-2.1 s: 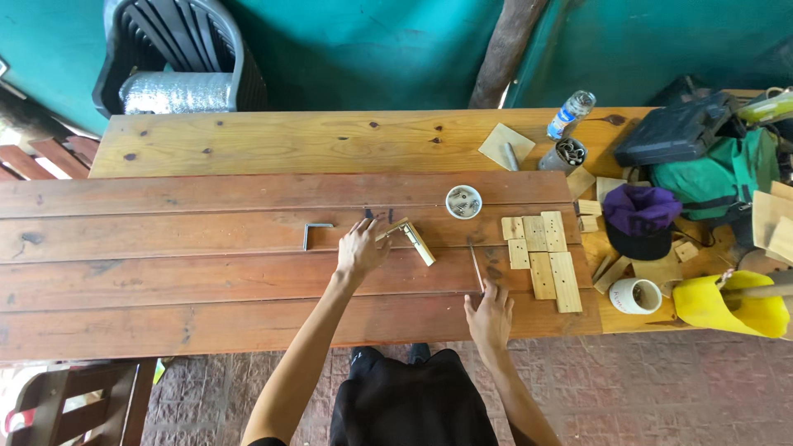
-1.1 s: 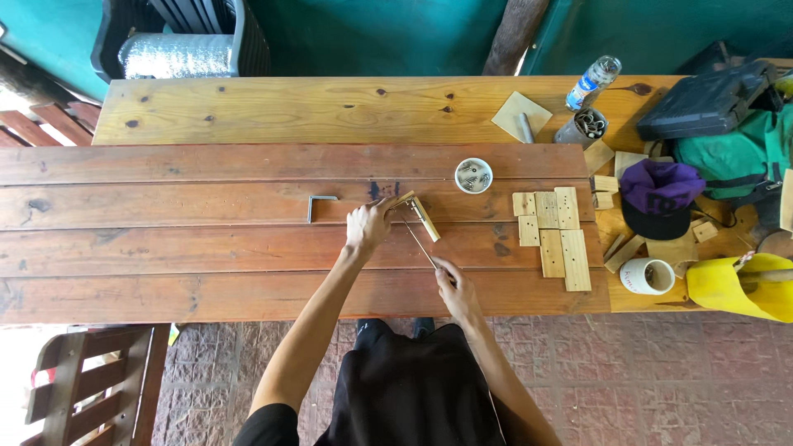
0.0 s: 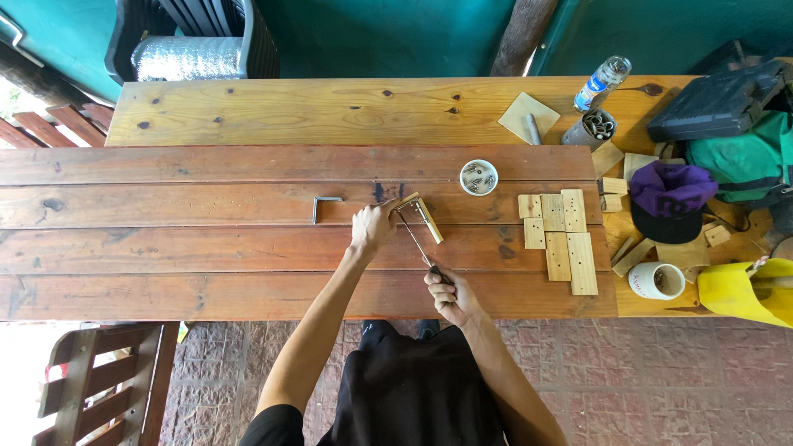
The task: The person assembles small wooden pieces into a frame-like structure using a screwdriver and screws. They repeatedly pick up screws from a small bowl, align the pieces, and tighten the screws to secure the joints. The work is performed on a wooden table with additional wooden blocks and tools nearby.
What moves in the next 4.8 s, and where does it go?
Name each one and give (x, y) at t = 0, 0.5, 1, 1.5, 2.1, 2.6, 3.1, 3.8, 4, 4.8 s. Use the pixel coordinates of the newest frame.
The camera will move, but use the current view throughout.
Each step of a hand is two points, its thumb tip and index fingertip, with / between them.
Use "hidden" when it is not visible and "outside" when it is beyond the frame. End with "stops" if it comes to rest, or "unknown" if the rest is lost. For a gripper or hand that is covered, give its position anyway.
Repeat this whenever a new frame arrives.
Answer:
screwdriver with black and green handle: (425, 256) (422, 254) (417, 255) (418, 262) (419, 251) (422, 259) (421, 250) (423, 261) (424, 262) (466, 263)
right hand: (439, 266)/(432, 266) (426, 271)/(421, 258) (420, 271)/(416, 248) (420, 279)/(417, 248) (426, 267)/(418, 248) (425, 269)/(428, 275) (428, 268)/(421, 255) (418, 273)/(416, 256) (421, 272)/(417, 253) (464, 286)/(469, 267)

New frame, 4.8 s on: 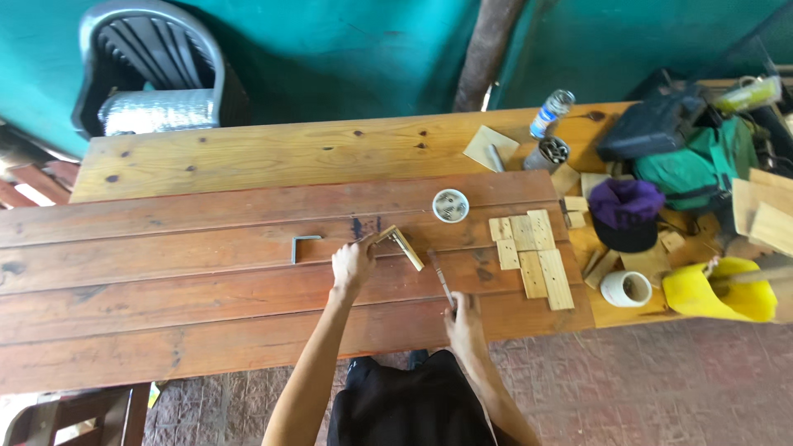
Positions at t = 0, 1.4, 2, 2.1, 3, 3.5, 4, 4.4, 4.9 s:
screwdriver with black and green handle: (446, 289) (463, 283) (463, 283) (463, 283) (463, 283) (463, 283) (463, 283) (463, 283) (455, 262)
left hand: (372, 247)/(378, 238) (369, 247)/(377, 238) (366, 248)/(376, 236) (366, 248)/(376, 236) (355, 258)/(350, 246) (352, 264)/(348, 257) stops
right hand: (447, 312)/(450, 292) (373, 245)/(369, 247) (375, 246)/(375, 242) (377, 246)/(378, 242) (428, 254)/(429, 250) (452, 200)/(451, 200) (451, 209)/(452, 197) (461, 209)/(454, 203) (445, 276)/(447, 269)

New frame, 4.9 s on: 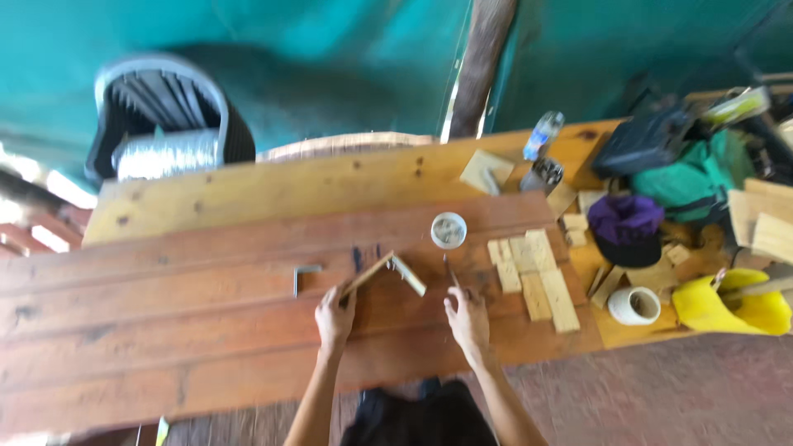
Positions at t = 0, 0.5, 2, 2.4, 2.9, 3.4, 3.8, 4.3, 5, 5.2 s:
screwdriver with black and green handle: (456, 284) (464, 297) (413, 308) (414, 309) (413, 304) (415, 307) (415, 308) (415, 310) (455, 316) (459, 307)
left hand: (353, 289)/(349, 281) (353, 293)/(350, 284) (378, 268)/(380, 257) (377, 268)/(380, 256) (376, 268)/(380, 258) (375, 269)/(379, 257) (378, 269)/(389, 257) (378, 270)/(390, 267) (375, 276)/(389, 259) (380, 272)/(389, 263)
right hand: (446, 299)/(448, 292) (463, 312)/(469, 297) (420, 311)/(417, 306) (421, 310)/(416, 311) (419, 312)/(413, 309) (420, 316)/(416, 302) (419, 322)/(417, 304) (423, 316)/(420, 305) (464, 334)/(461, 317) (463, 320)/(465, 307)

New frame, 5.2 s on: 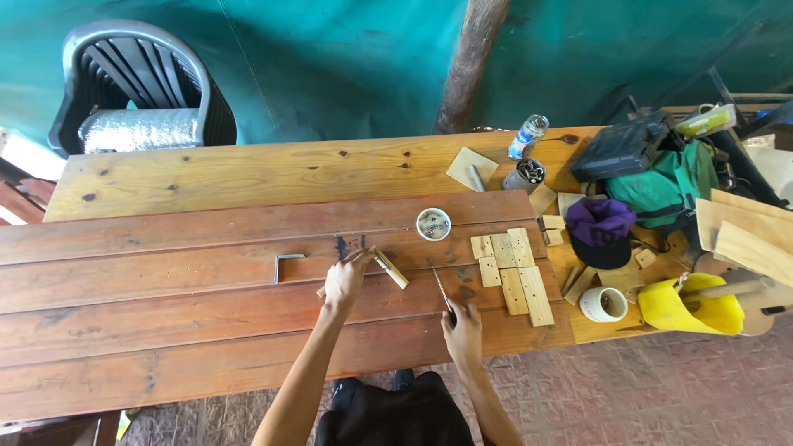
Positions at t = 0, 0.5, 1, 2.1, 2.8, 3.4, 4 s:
right hand: (445, 313)/(448, 301) (382, 270)/(379, 258) (379, 269)/(379, 255) (376, 257)/(375, 247) (383, 257)/(387, 252) (433, 224)/(434, 221) (439, 252)/(439, 251)

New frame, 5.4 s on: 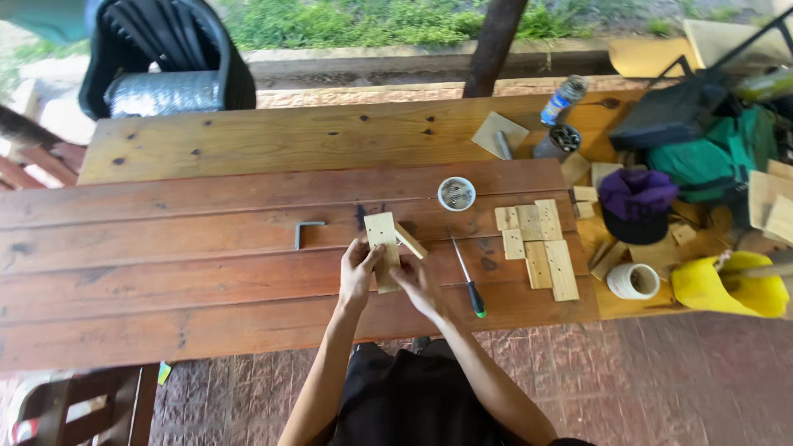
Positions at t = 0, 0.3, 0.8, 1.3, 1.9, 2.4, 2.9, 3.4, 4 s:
screwdriver with black and green handle: (467, 276) (467, 276) (467, 276) (467, 276) (467, 276) (467, 276) (467, 276) (466, 273) (419, 281)
long wooden plank with holes: (384, 250) (433, 261) (518, 277) (520, 289) stops
short wooden piece with metal angle bracket: (411, 242) (411, 242) (411, 242) (411, 242) (411, 242) (411, 242) (393, 257) (387, 268) (372, 256)
left hand: (380, 246)/(379, 242) (384, 256)/(369, 239) (391, 269)/(368, 240) (391, 269)/(370, 241) (388, 267)/(369, 241) (377, 249)/(369, 229) (377, 264)/(373, 243) (372, 261)/(366, 253) (364, 237)/(364, 226)
right hand: (389, 269)/(390, 260) (434, 280)/(440, 271) (503, 300)/(532, 291) (510, 305)/(543, 297) (498, 295)/(520, 287) (426, 273)/(428, 255) (412, 253)/(404, 245) (462, 299)/(477, 283) (431, 300)/(426, 285)

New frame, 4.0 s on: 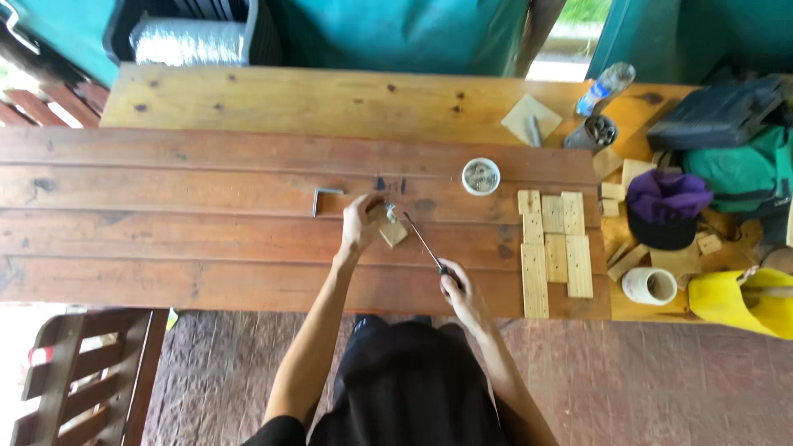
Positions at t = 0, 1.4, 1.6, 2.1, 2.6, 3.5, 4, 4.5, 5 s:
screwdriver with black and green handle: (435, 259) (424, 257) (425, 263) (428, 267) (424, 271) (422, 262) (421, 272) (437, 265) (491, 256)
right hand: (445, 279)/(441, 264) (435, 270)/(425, 260) (437, 271)/(426, 274) (440, 279)/(424, 262) (432, 285)/(421, 263) (420, 278)/(422, 256) (424, 277)/(418, 258) (440, 284)/(434, 258) (487, 273)/(494, 262)

